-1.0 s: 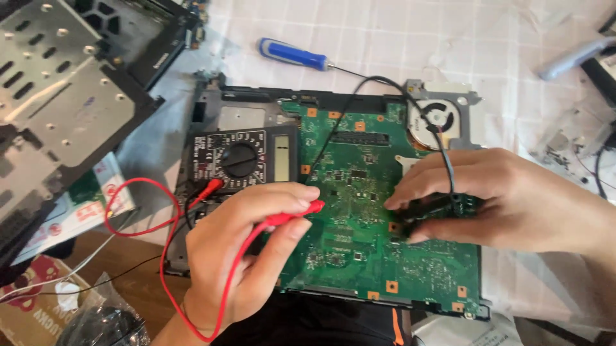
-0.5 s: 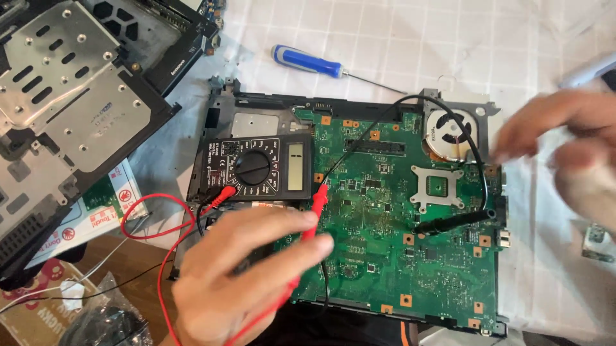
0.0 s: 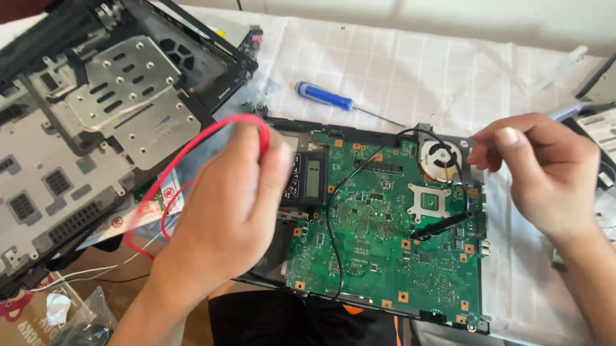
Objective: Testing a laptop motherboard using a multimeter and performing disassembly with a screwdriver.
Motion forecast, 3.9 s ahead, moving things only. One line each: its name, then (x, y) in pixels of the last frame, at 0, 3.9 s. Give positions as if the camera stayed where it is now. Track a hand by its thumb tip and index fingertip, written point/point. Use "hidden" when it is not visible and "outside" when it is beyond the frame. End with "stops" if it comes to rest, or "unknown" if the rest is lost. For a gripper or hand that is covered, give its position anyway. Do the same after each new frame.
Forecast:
left hand: (279, 149)/(271, 166) outside
right hand: (501, 127)/(479, 139) (586, 239)/(555, 237)

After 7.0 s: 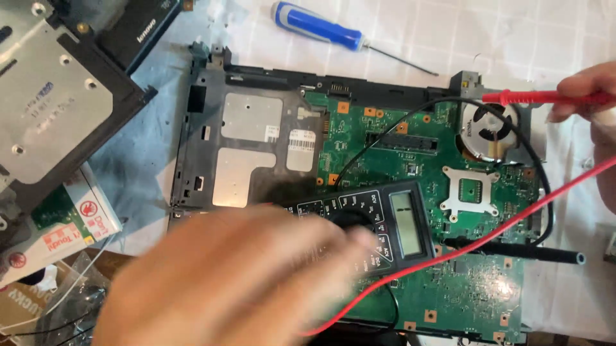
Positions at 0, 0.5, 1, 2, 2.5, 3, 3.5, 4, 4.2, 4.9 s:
red test probe with lead: (549, 97) (554, 110) (533, 121) (508, 139) (494, 147) stops
right hand: (596, 109)/(582, 86) (598, 113)/(563, 98) (592, 127)/(584, 106) (561, 129)/(536, 119) (529, 136)/(507, 123) (529, 135)/(505, 123) stops

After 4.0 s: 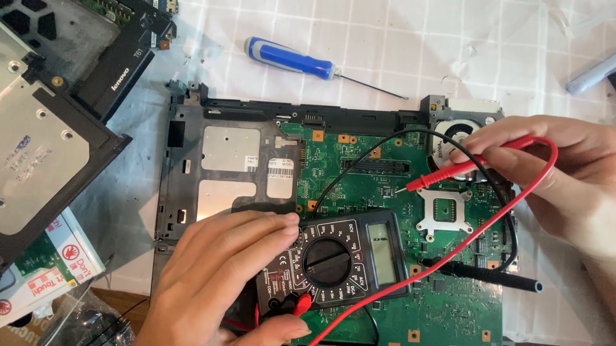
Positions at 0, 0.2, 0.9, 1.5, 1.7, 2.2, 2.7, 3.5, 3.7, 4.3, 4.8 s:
black digital multimeter: (331, 261) (331, 261) (331, 262) (331, 262) (331, 261) (331, 262) (330, 261) (331, 269) (334, 285) outside outside
red test probe with lead: (462, 167) (463, 168) (462, 168) (462, 166) (462, 166) (459, 167) (460, 172) (565, 180) outside outside (253, 338)
left hand: (304, 316)/(293, 230) (305, 313)/(294, 229) (305, 315)/(295, 228) (307, 313)/(296, 229) (307, 312)/(296, 228) (308, 311)/(297, 229) (309, 313)/(296, 228) (301, 321)/(294, 247) (288, 329)/(286, 273) outside (300, 299)/(302, 309)
right hand: (496, 153)/(472, 146) (495, 153)/(471, 145) (494, 154)/(470, 145) (496, 152)/(473, 144) (499, 152)/(472, 144) (490, 155)/(469, 145) (489, 165)/(474, 151) (539, 156)/(516, 130) outside outside (559, 269)/(543, 260)

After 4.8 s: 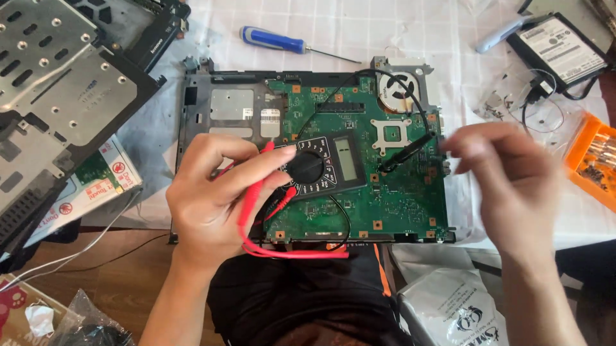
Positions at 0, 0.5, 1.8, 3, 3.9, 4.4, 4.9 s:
black digital multimeter: (308, 167) (313, 168) (315, 167) (314, 169) (340, 192) stops
red test probe with lead: (255, 185) (272, 181) (279, 177) (280, 174) (295, 73) (319, 60) (309, 75)
black test probe with lead: (407, 153) (424, 144) (419, 196) (399, 227) stops
left hand: (285, 167)/(285, 153) (290, 178)/(302, 161) (294, 179)/(305, 160) (295, 181)/(306, 161) (302, 47)/(317, 91) (341, 53)/(335, 77) (329, 73)/(328, 91)
right hand: (460, 142)/(453, 142) (411, 156)/(419, 159) (411, 209)/(414, 212) (438, 192)/(427, 179) (410, 126)/(396, 97) (364, 79)/(359, 64) (362, 85)/(356, 64)

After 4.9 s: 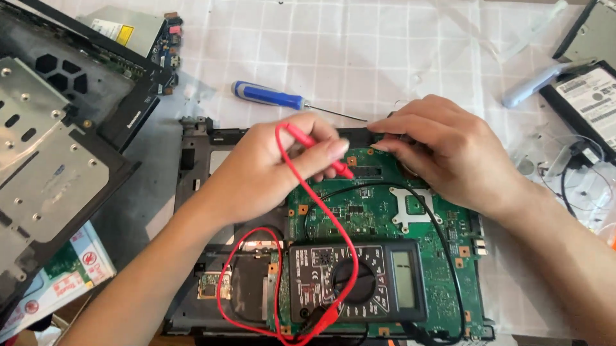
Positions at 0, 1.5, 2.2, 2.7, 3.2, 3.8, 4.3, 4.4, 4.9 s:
red test probe with lead: (320, 150) (314, 173) (315, 171) (293, 144) (296, 140) (308, 148) (314, 155) (317, 154) (262, 117)
left hand: (343, 151)/(342, 165) (334, 182)/(338, 184) (334, 178)/(339, 180) (307, 138)/(313, 151) (312, 138)/(314, 146) (324, 152)/(327, 152) (331, 166)/(334, 148) (330, 166)/(336, 143) (265, 103)/(271, 99)
right hand: (381, 149)/(374, 125) (391, 141)/(383, 124) stops

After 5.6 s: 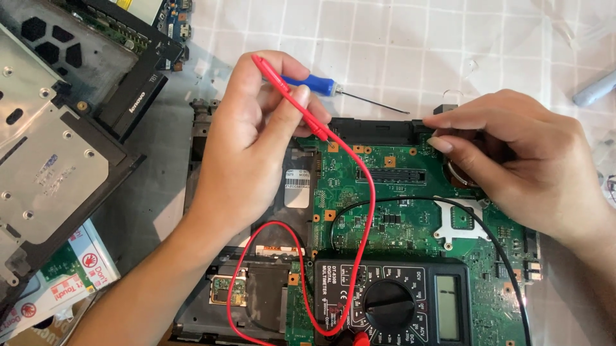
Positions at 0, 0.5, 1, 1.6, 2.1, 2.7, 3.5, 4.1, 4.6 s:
red test probe with lead: (293, 99) (305, 103) (321, 109) (288, 114) (284, 107) (302, 114) (315, 124) (316, 123) (330, 141)
left hand: (302, 94)/(304, 83) (315, 102)/(318, 94) (334, 114)/(338, 114) (300, 97)/(294, 115) (297, 90)/(300, 100) (315, 101)/(318, 108) (329, 110)/(329, 120) (332, 113)/(326, 124) (350, 132)/(343, 141)

